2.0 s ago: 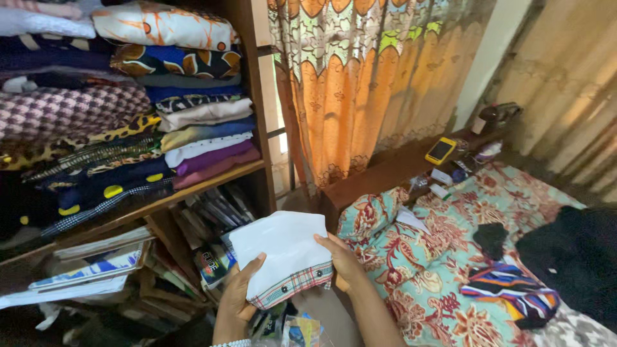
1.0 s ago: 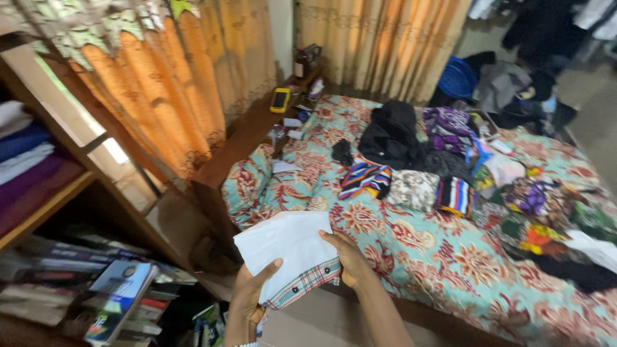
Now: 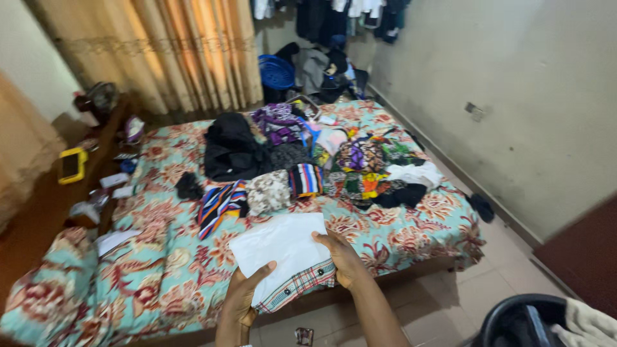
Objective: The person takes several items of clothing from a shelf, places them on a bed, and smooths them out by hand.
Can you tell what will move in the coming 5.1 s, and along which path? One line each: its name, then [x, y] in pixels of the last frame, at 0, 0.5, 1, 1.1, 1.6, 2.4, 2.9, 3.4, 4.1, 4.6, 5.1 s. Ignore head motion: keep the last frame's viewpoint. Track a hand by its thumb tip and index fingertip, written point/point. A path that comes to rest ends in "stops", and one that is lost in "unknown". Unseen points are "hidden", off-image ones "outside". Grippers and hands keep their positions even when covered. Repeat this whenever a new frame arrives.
folded white garment with plaid trim: [283, 258] [360, 238] [392, 214] [393, 207] [386, 179] [374, 155] [384, 145] [392, 143] [386, 145] [378, 145] [372, 139]
left hand: [273, 266]/[268, 253] [351, 239]/[342, 228] [385, 212]/[375, 205] [387, 204]/[379, 197] [379, 174]/[375, 173] [367, 151]/[366, 153] [376, 143]/[372, 146] [387, 141]/[381, 145] [379, 138]/[372, 144] [374, 135]/[368, 141] [375, 144]/[368, 135]
right hand: [314, 234]/[306, 230] [392, 220]/[381, 220] [425, 203]/[415, 203] [426, 200]/[418, 199] [416, 172]/[410, 174] [398, 149]/[391, 151] [407, 136]/[400, 141] [412, 134]/[405, 139] [406, 143]/[400, 147] [396, 143]/[391, 147] [376, 145]/[378, 136]

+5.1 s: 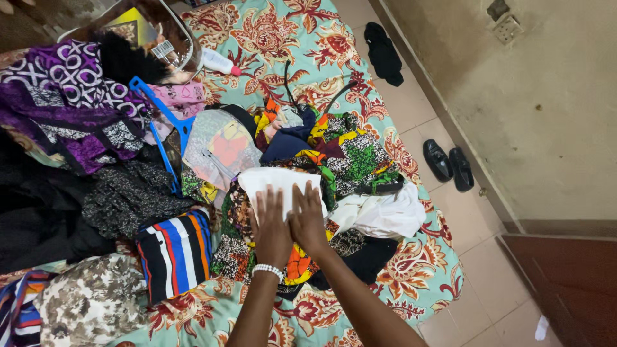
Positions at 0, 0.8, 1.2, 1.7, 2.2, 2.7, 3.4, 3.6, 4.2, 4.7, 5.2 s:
folded white garment with plaid trim: [281, 198] [281, 205] [279, 230] [279, 230] [279, 230] [279, 230] [279, 230] hidden hidden hidden hidden
left hand: [287, 216]/[271, 191] [286, 225]/[280, 193] [298, 265]/[280, 237] [261, 335]/[246, 300] outside outside outside outside outside outside outside
right hand: [291, 212]/[296, 184] [306, 227]/[308, 203] [301, 251]/[300, 233] [291, 306]/[262, 295] outside outside outside outside outside outside outside

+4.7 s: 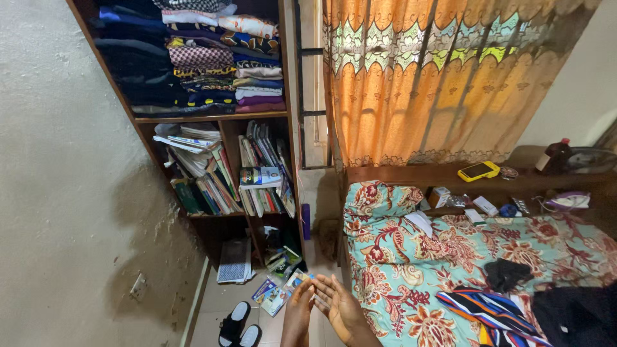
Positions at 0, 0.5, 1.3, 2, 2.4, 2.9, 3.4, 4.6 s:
left hand: [309, 289]/[309, 280] [308, 270]/[308, 264] [273, 221]/[277, 217] [262, 213]/[268, 210] [265, 196]/[271, 195] [269, 172]/[274, 173] [275, 174]/[280, 174] [257, 112]/[264, 108]
right hand: [336, 276]/[318, 278] [332, 256]/[316, 258] [292, 211]/[281, 213] [280, 204]/[271, 207] [282, 188]/[273, 190] [285, 166]/[277, 167] [289, 164]/[282, 166] [275, 106]/[267, 104]

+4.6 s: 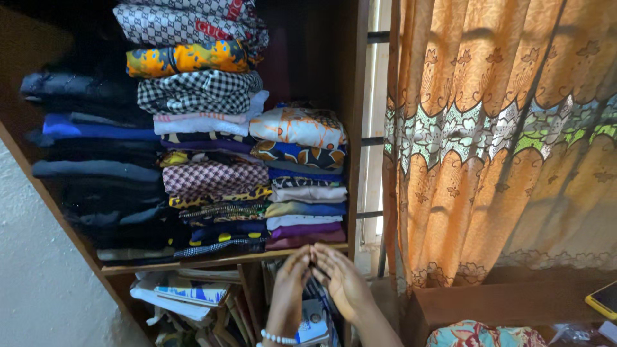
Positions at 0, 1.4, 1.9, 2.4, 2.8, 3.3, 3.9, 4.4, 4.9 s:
folded white and orange patterned garment: [298, 127] [295, 116] [295, 116] [298, 128] [303, 152] [310, 184] [310, 240] [355, 288] [396, 346]
left hand: [303, 261]/[311, 249] [272, 129]/[281, 125] [245, 123]/[275, 123] [236, 119]/[264, 112] [272, 141]/[277, 127] [275, 174]/[282, 157] [274, 236]/[280, 217] [319, 280]/[324, 267] [359, 337]/[364, 330]
right hand: [335, 253]/[319, 246] [323, 112]/[321, 112] [325, 118]/[330, 113] [336, 150]/[340, 133] [362, 164]/[348, 153] [382, 162]/[365, 147] [349, 220]/[347, 190] [392, 268]/[386, 242] [426, 320]/[414, 294]

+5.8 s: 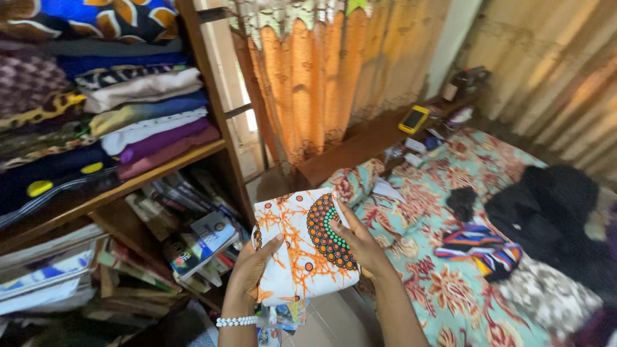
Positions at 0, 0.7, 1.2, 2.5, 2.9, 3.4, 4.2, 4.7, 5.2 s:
folded white and orange patterned garment: [305, 246] [363, 308] outside outside outside outside outside outside hidden
left hand: [281, 237]/[284, 227] [341, 287]/[346, 273] [435, 343]/[433, 314] outside outside outside outside outside unknown
right hand: [334, 223]/[331, 202] [400, 303]/[414, 270] outside outside outside outside unknown

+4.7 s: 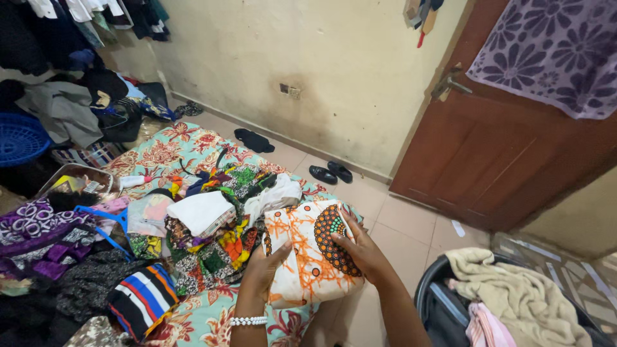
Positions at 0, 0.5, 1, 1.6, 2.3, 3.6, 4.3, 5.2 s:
folded white and orange patterned garment: [312, 252] [335, 210] [336, 198] [315, 162] [283, 158] [263, 173] [246, 169] [244, 168]
left hand: [289, 244]/[290, 238] [315, 205]/[312, 200] [319, 193]/[315, 193] [299, 155]/[298, 156] [267, 153]/[265, 156] [252, 172]/[249, 176] [246, 174]/[230, 167] [256, 179]/[246, 187]
right hand: [334, 235]/[337, 214] [352, 189]/[348, 175] [352, 177]/[347, 166] [327, 143]/[324, 134] [293, 140]/[291, 136] [273, 162]/[271, 159] [260, 176]/[253, 164] [261, 165]/[258, 175]

